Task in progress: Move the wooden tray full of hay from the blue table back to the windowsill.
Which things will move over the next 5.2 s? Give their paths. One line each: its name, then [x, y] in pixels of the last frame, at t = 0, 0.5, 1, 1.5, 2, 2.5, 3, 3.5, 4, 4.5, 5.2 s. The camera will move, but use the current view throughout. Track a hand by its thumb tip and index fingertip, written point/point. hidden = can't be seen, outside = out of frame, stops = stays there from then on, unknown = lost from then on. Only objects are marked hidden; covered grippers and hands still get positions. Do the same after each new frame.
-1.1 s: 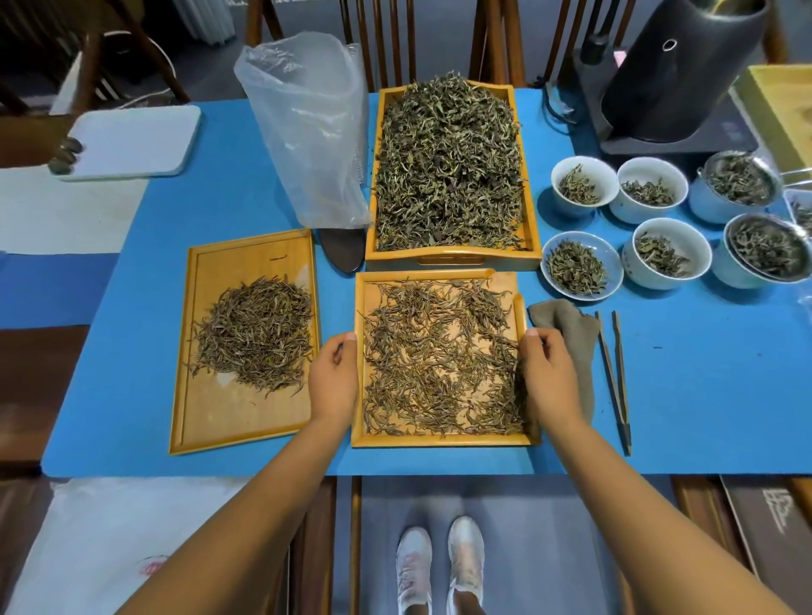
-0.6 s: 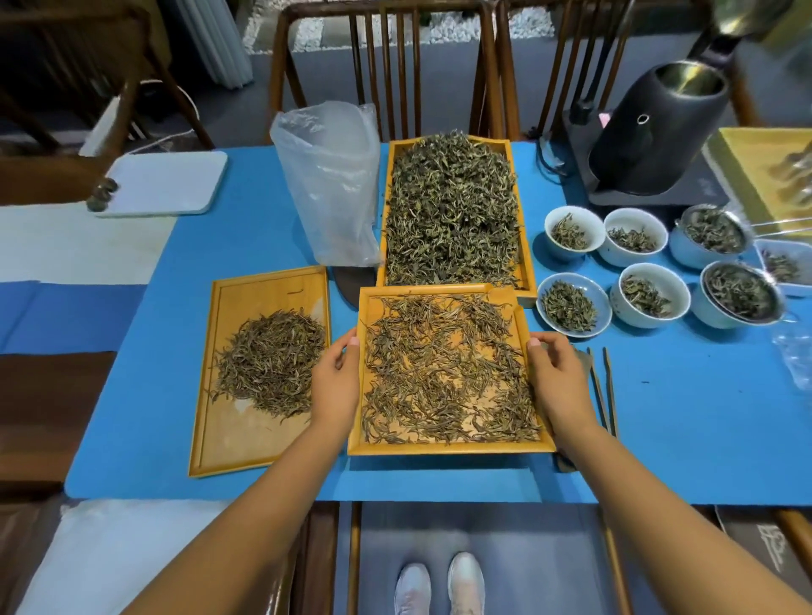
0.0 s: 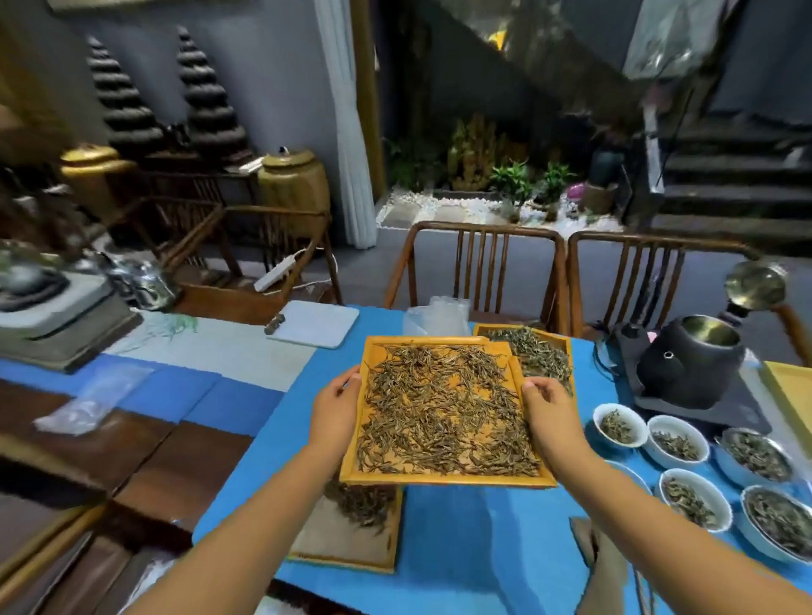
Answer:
square wooden tray of spread dried leaves: [444, 411] [247, 414] hidden hidden hidden hidden hidden hidden hidden hidden hidden
left hand: [355, 372]/[363, 366] [52, 427]/[85, 406] unknown
right hand: [526, 379]/[519, 379] [348, 319]/[345, 330] outside unknown

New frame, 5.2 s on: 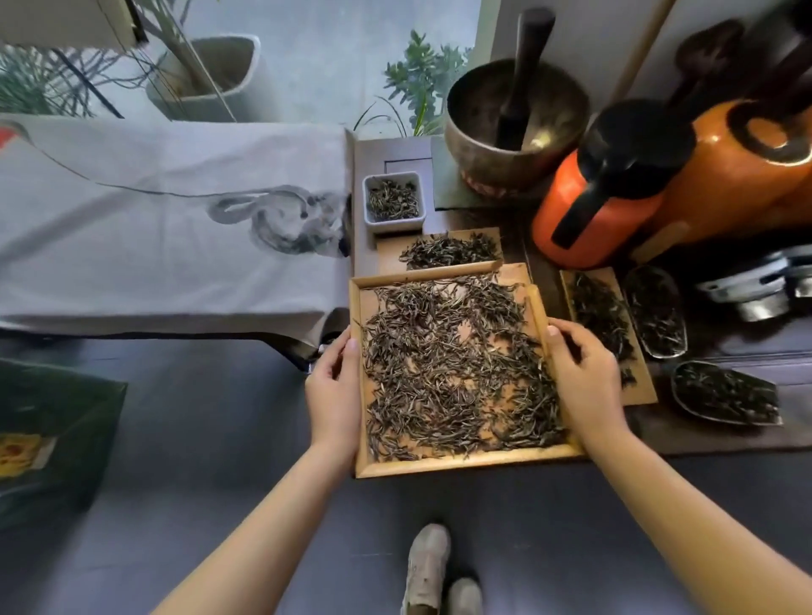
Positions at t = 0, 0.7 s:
left hand: [353, 340]/[354, 325] [365, 353]/[367, 344]
right hand: [550, 328]/[541, 318] [546, 348]/[541, 335]

